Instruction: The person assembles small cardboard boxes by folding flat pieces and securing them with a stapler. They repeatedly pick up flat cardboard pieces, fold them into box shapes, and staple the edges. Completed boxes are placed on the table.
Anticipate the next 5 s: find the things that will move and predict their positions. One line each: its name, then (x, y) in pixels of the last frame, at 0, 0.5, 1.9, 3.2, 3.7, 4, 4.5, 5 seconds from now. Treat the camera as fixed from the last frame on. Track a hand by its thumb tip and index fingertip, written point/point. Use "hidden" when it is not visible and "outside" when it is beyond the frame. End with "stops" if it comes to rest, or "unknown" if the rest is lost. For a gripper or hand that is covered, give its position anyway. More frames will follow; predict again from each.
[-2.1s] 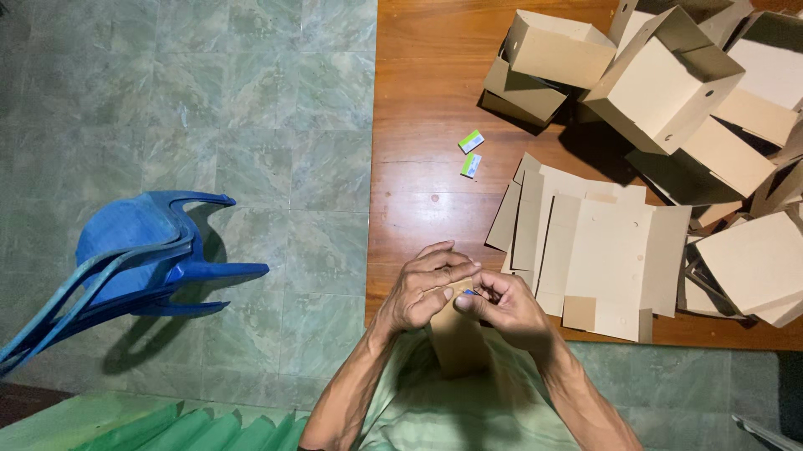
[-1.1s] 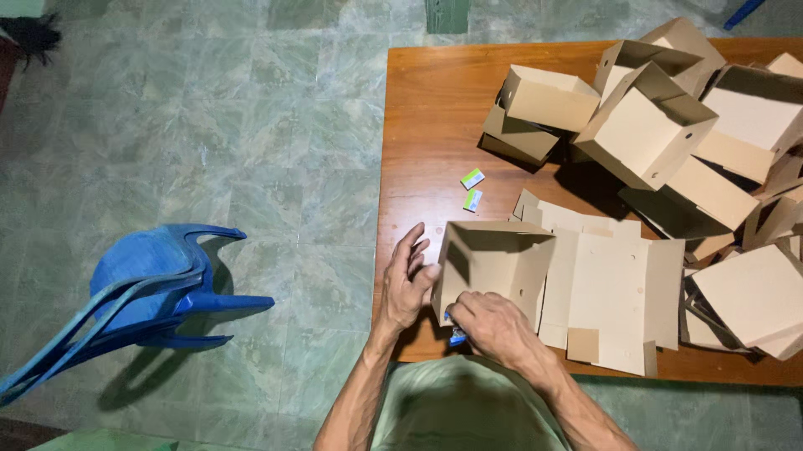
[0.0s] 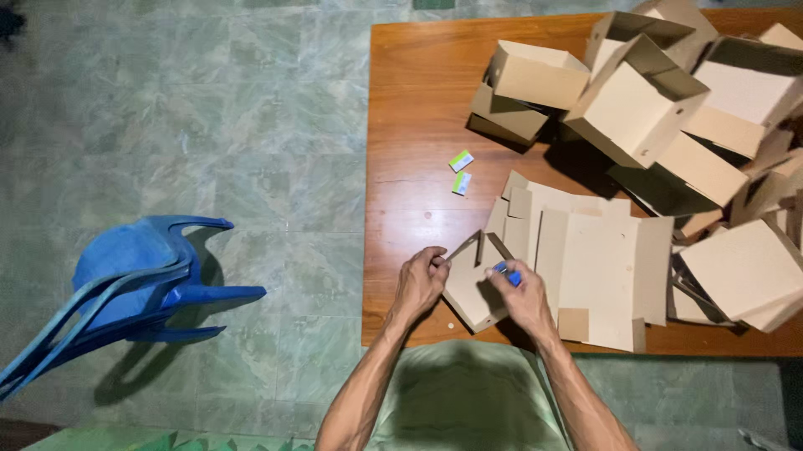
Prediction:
small brown cardboard box: (478, 282) (473, 294) (468, 263) (462, 243) (462, 243) (460, 243) (467, 245) (470, 245)
blue and metal stapler: (507, 273) (502, 267) (500, 285) (485, 277) (488, 276) (477, 289) stops
left hand: (445, 263)/(442, 250) (464, 259)/(455, 251) (452, 285)/(435, 257) (452, 286)/(442, 264) (450, 284)/(440, 265) (450, 285)/(438, 264) (454, 290)/(444, 269) (455, 292)/(445, 270)
right hand: (489, 274)/(495, 275) (504, 271)/(507, 260) (483, 276)/(489, 273) (464, 266)/(472, 268) (470, 263)/(468, 264) (480, 258)/(461, 275) (463, 269)/(461, 285) (461, 271)/(460, 284)

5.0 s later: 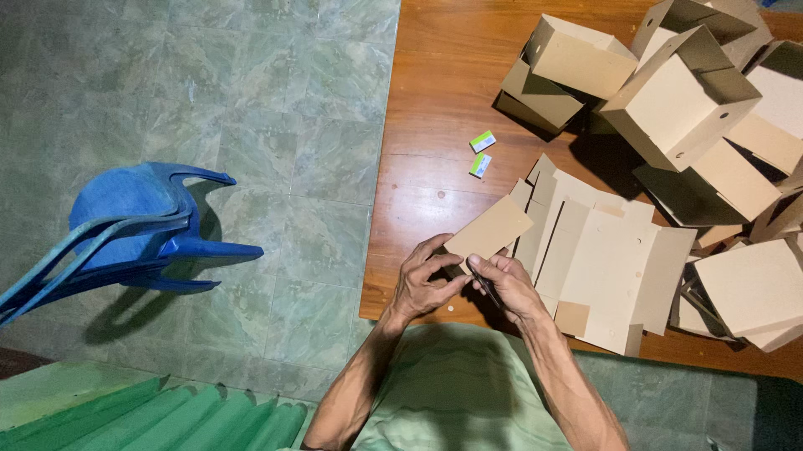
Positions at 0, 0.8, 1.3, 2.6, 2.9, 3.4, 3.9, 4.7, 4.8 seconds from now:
small brown cardboard box: (488, 233) (481, 256) (466, 222) (445, 75) stops
foldable cardboard box blank: (616, 276) (616, 276) (616, 276) (616, 276) (625, 265) (617, 260) (632, 244) (537, 239) (533, 235)
blue and metal stapler: (484, 283) (558, 257) (537, 258) (550, 253) (589, 274) (593, 303) (620, 309) (595, 275) (596, 277)
left hand: (466, 279)/(458, 256) (425, 234)/(425, 221) (396, 217)/(408, 202) (477, 262)/(478, 254) (519, 283)/(517, 268) (518, 285)/(517, 274) (545, 316)/(536, 255) (458, 237)/(469, 236) (450, 233)/(463, 232)
right hand: (473, 258)/(471, 271) (534, 267)/(539, 253) (518, 237)/(512, 248) (526, 246)/(528, 247) (572, 268)/(586, 269) (576, 305)/(589, 303) (597, 291)/(605, 299) (574, 263)/(562, 260) (579, 261)/(568, 259)

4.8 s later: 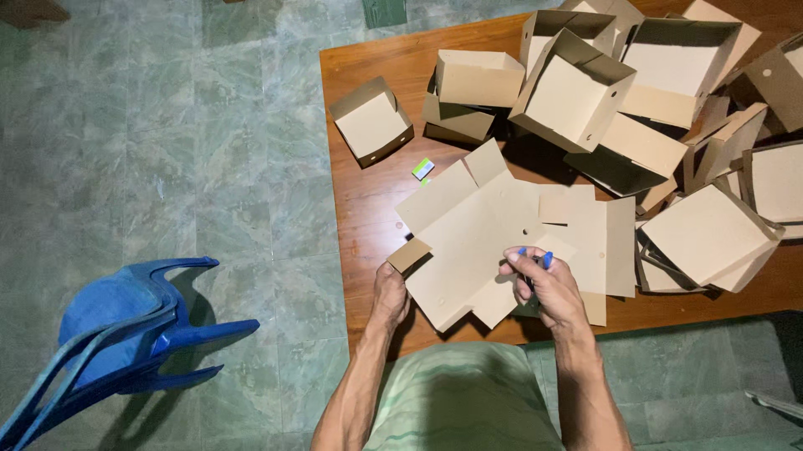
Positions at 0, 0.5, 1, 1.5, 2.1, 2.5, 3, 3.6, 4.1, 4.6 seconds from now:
foldable cardboard box blank: (468, 241) (462, 255) (465, 245) (460, 238) (463, 245) (448, 253) (446, 252) (436, 249) (439, 251) (447, 248)
blue and metal stapler: (533, 266) (526, 269) (511, 262) (495, 264) (478, 285) (482, 282) (479, 284) (468, 291) (449, 306) (449, 307)
left hand: (406, 258)/(418, 254) (405, 266)/(412, 258) (410, 278)/(423, 257) (400, 276)/(408, 241) (427, 281)/(405, 241) (427, 297)/(415, 261) (431, 296)/(418, 267) (426, 292)/(414, 267) (429, 296)/(415, 271) (433, 301)/(420, 272)
right hand: (514, 255)/(507, 255) (509, 263)/(504, 263) (507, 227)/(491, 242) (478, 236)/(480, 241) (464, 256)/(465, 262) (464, 259)/(467, 263) (461, 259)/(464, 261) (462, 257)/(442, 278) (453, 272)/(435, 291) (442, 277)/(434, 289)

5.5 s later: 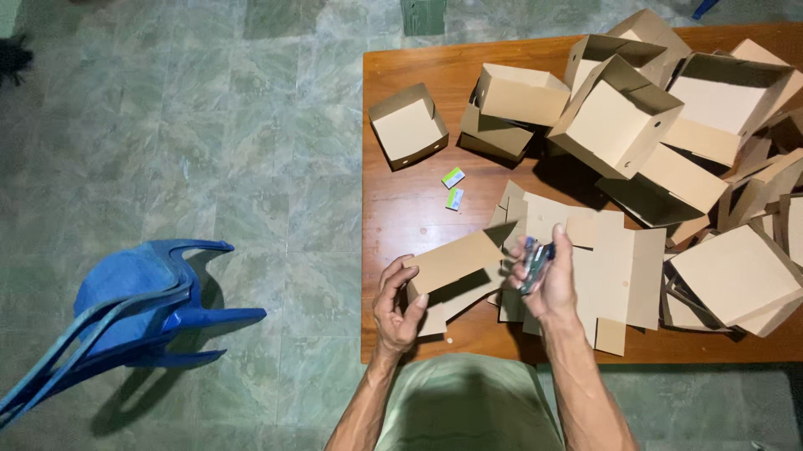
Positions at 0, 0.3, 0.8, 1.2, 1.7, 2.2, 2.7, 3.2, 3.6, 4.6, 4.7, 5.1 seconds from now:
foldable cardboard box blank: (454, 273) (445, 279) (446, 288) (456, 265) (456, 290) (443, 346) (446, 347) (451, 349) (452, 352) (450, 306) (443, 295) (449, 278)
blue and metal stapler: (534, 264) (538, 255) (521, 258) (515, 256) (510, 270) (487, 311) (471, 321) (463, 316) (462, 316) (496, 283) (497, 279) (491, 282)
left hand: (423, 296)/(414, 269) (407, 294)/(402, 269) (391, 281)/(389, 261) (452, 308)/(437, 286) (434, 303)/(413, 265) (426, 310)/(445, 282) (432, 310)/(451, 286) (435, 318)/(456, 290) (437, 317)/(460, 292) (438, 299)/(420, 269) (448, 305)/(425, 276) (445, 313)/(435, 299)
right hand: (559, 228)/(519, 240) (527, 236)/(526, 237) (493, 257)/(499, 246) (490, 247)/(492, 239) (479, 277)/(482, 268) (458, 323)/(459, 314) (474, 300)/(452, 306) (455, 321)/(453, 323) (452, 321)/(458, 326) (516, 255)/(479, 265) (517, 250)/(476, 258) (508, 254)/(479, 266)

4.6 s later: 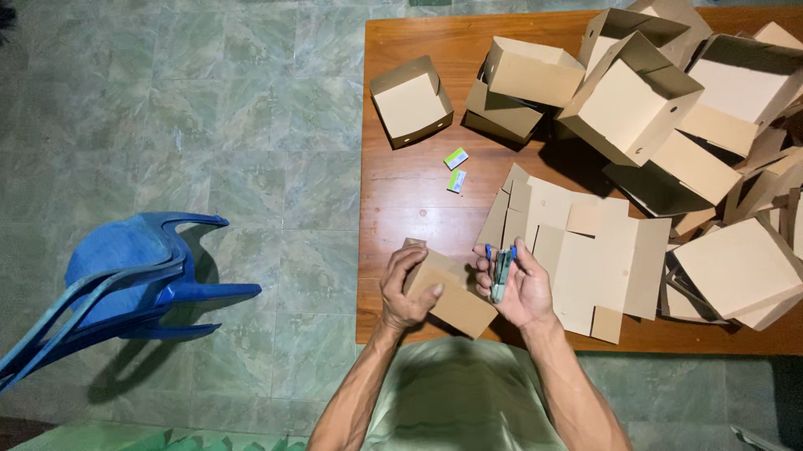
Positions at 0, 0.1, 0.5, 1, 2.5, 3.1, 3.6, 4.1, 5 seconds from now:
foldable cardboard box blank: (452, 292) (444, 280) (451, 261) (439, 244) (545, 213) (550, 228) stops
blue and metal stapler: (499, 269) (501, 265) (493, 267) (463, 268) (522, 285) (538, 278) (441, 277) (385, 268) (412, 250)
left hand: (440, 284)/(422, 253) (449, 290)/(427, 260) (445, 297)/(436, 283) (463, 274)/(460, 264) (489, 276)/(502, 272) (513, 275)/(514, 264) (424, 264)/(431, 262) (380, 249)/(394, 240) (424, 262)/(420, 254)
right hand: (522, 241)/(483, 250) (523, 237)/(480, 242) (513, 240)/(483, 251) (476, 252)/(466, 266) (594, 249)/(589, 260) (557, 261)/(553, 250) (453, 273)/(456, 267) (409, 310)/(417, 301) (426, 291)/(425, 293)

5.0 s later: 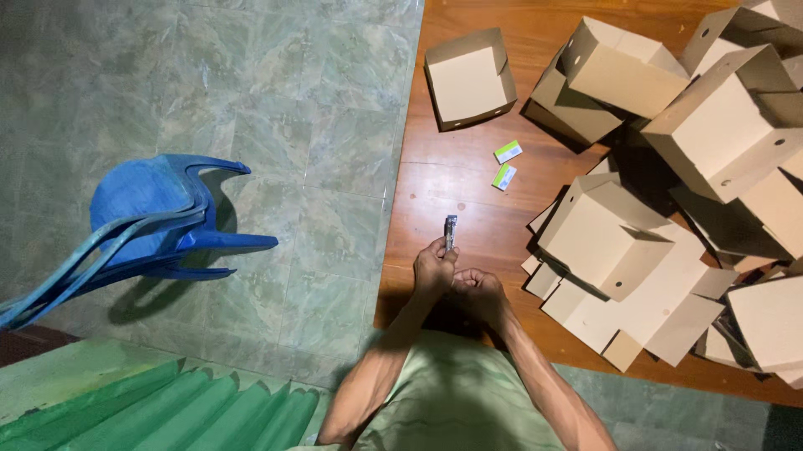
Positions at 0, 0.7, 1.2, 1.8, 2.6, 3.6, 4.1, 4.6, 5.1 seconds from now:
green and white staple box: (504, 177) (504, 177) (489, 197) (480, 249) (488, 252) (477, 269) (479, 265) (478, 263) (470, 263)
left hand: (456, 249)/(452, 239) (445, 240)/(443, 239) (447, 244)/(437, 229) (476, 234)/(485, 229) (481, 242)/(495, 228) (483, 257)/(492, 248) (484, 262)/(488, 246) (481, 264)/(486, 247) (477, 273)/(475, 255)
right hand: (455, 280)/(453, 282) (484, 188)/(508, 183) (486, 202)/(500, 198) (487, 267)/(492, 251) (493, 274)/(499, 267) (492, 261)/(486, 266) (499, 257)/(491, 264) (497, 256)/(488, 259) (497, 258)/(492, 250)

